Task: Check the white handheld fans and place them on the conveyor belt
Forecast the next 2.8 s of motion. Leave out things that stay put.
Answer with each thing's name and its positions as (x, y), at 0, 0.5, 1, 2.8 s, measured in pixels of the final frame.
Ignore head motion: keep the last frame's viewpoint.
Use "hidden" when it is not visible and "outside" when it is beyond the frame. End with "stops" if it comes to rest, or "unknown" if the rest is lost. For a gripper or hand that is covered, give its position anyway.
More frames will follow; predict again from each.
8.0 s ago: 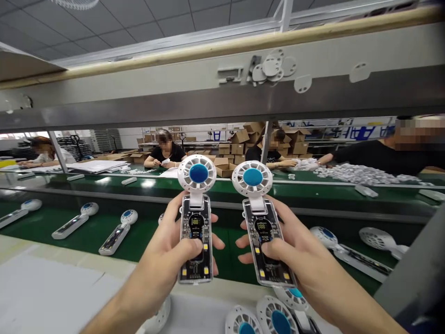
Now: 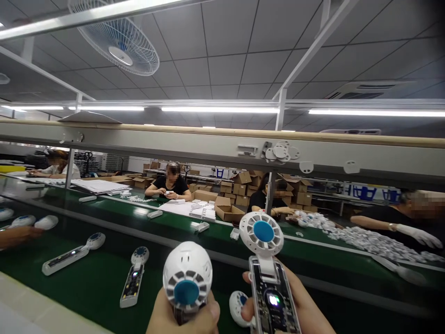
white handheld fan: hidden (154, 275) (156, 276) (166, 290)
white handheld fan: hidden hidden (338, 292) (255, 327)

